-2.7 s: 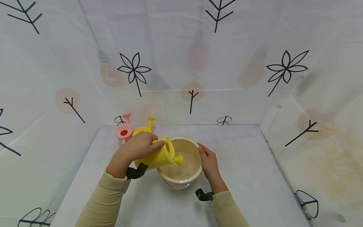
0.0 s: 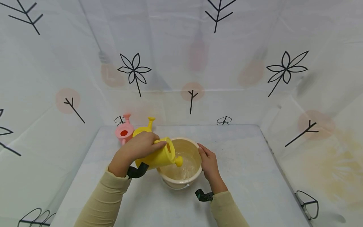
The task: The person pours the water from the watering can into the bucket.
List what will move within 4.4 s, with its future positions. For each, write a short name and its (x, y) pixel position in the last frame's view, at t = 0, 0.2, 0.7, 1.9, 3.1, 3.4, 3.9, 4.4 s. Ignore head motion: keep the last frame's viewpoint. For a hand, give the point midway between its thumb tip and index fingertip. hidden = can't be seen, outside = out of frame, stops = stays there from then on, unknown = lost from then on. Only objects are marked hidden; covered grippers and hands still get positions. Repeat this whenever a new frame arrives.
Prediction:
yellow watering can: (157, 154) (157, 154) (157, 154) (155, 155) (143, 156) (141, 156) (140, 157) (136, 159)

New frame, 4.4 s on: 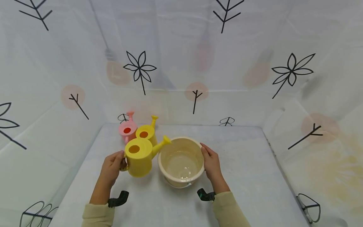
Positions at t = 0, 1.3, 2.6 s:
yellow watering can: (140, 157) (110, 155) (110, 145)
left hand: (128, 158) (104, 163) (115, 151)

